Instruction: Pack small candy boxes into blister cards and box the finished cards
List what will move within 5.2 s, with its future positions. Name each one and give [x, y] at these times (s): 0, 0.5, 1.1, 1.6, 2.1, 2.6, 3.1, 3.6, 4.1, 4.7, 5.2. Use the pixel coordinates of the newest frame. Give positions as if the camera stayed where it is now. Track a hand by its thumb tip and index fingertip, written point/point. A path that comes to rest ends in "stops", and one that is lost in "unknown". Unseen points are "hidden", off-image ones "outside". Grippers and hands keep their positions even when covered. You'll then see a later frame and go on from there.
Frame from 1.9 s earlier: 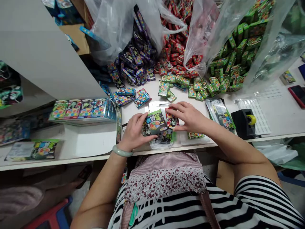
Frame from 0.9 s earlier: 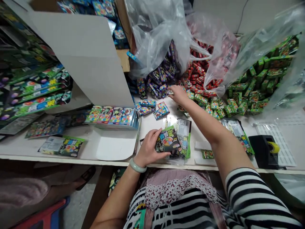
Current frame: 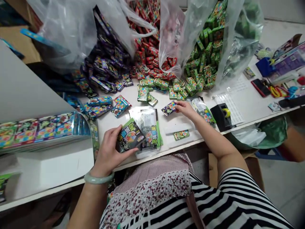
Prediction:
black and green printed card sleeve: [130, 135] [133, 133] [141, 138] [128, 140] [121, 143] [128, 134] [136, 138] [135, 137] [142, 143] [131, 152] [129, 156]
purple candy box: [169, 109] [170, 111] [148, 136] hidden hidden hidden hidden hidden hidden hidden hidden
blue candy box: [121, 106] [121, 106] [121, 106] [121, 106] [125, 110] [158, 113] [150, 131] [146, 130] hidden hidden hidden
left hand: [136, 147]/[122, 123] [139, 144]/[126, 122] [144, 149]/[133, 125] [135, 151]/[119, 129] [130, 154]/[110, 131] [135, 145]/[121, 124] [140, 151]/[128, 127] [141, 149]/[125, 128] [134, 143]/[126, 132] [124, 152]/[107, 136] [110, 146]/[107, 140]
right hand: [173, 105]/[170, 104] [171, 118]/[168, 104] [155, 142]/[138, 126] [122, 110]/[122, 101] [126, 119]/[116, 102] [159, 122]/[159, 118] [155, 141]/[144, 132] [148, 145]/[134, 126] [144, 132]/[138, 126] [140, 139]/[141, 127] [132, 137]/[128, 129]

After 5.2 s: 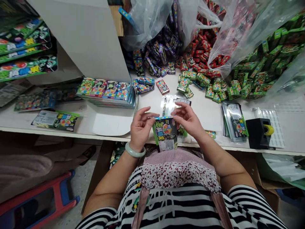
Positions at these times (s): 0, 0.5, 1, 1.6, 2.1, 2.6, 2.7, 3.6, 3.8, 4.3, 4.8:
black and green printed card sleeve: [165, 132] [165, 133] [165, 133] [166, 135] [166, 128] [168, 129] [168, 130] [169, 130] [168, 130] [173, 131] [172, 132]
white strip of sealing stickers: hidden hidden hidden hidden [207, 124] [203, 118] [202, 115] [198, 116] [197, 115] [201, 125] [201, 125]
left hand: [154, 118]/[153, 113] [155, 123]/[154, 121] [159, 122]/[158, 121] [160, 128]/[160, 124] [157, 119]/[155, 116] [160, 119]/[157, 115] [160, 119]/[157, 115] [162, 118]/[158, 115] [161, 117]/[158, 115] [167, 118]/[166, 116] [167, 117]/[167, 119]
right hand: [172, 117]/[171, 109] [172, 121]/[170, 120] [170, 122]/[173, 121] [173, 126]/[171, 125] [209, 123]/[205, 121] [210, 118]/[206, 113] [209, 115]/[205, 112] [198, 114]/[195, 112] [198, 114]/[195, 112] [203, 106]/[203, 106] [173, 115]/[171, 116]

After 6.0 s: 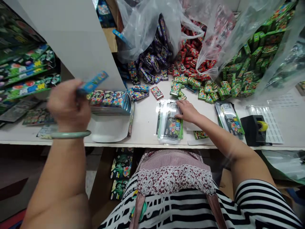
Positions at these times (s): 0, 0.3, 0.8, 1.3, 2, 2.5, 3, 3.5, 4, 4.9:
black and green printed card sleeve: [92, 85] [109, 97] hidden hidden hidden hidden hidden hidden hidden hidden
black and green printed card sleeve: [173, 121] [174, 120] [174, 115] [174, 112] [170, 106] [171, 111] [173, 130] [172, 134] stops
left hand: [88, 92]/[78, 84] [119, 107]/[111, 97] [167, 111]/[166, 110] [164, 114]/[168, 109] [164, 106]/[164, 101] [167, 127]/[169, 123] [168, 120]/[163, 104] [165, 116]/[165, 116] [171, 117]/[168, 117] [167, 121]/[166, 120]
right hand: [175, 116]/[175, 102] [180, 112]/[183, 101] [184, 105]/[183, 98] [177, 114]/[174, 112] [173, 112]/[172, 107] [177, 121]/[181, 120] [182, 125]/[187, 110] [181, 117]/[182, 119] [178, 117]/[180, 117] [187, 121]/[185, 116]

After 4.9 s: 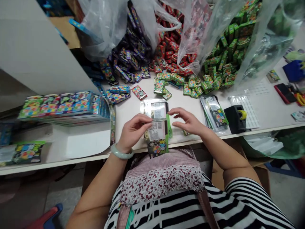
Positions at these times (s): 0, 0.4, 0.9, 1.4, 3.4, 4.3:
black and green printed card sleeve: [157, 137] [157, 136] [156, 137] [156, 136] [155, 137] [142, 119]
white strip of sealing stickers: hidden [182, 122] [181, 122] [183, 114] [182, 123] [182, 123]
left hand: [152, 124]/[151, 122] [149, 123]/[146, 121] [147, 123]/[145, 121] [147, 123]/[144, 121] [148, 122]/[148, 118] [137, 123]/[130, 111]
right hand: [173, 121]/[170, 116] [185, 120]/[181, 117] [183, 122]/[180, 121] [178, 111]/[179, 112] unknown

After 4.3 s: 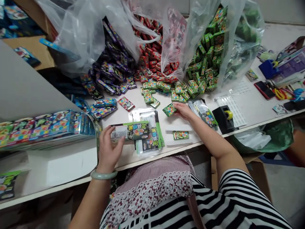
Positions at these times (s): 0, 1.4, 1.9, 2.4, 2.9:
black and green printed card sleeve: [131, 132] [142, 130] [144, 131] [145, 132] [145, 134]
green candy box: [170, 109] [160, 124] [161, 125] [160, 126] [161, 130]
left hand: [125, 137]/[116, 126] [140, 142]/[135, 120] [142, 144]/[139, 120] [142, 145]/[138, 122] [142, 147]/[139, 125]
right hand: [172, 106]/[172, 105] [162, 133]/[151, 121] [164, 131]/[153, 121] [163, 132]/[153, 119] [162, 140]/[154, 124]

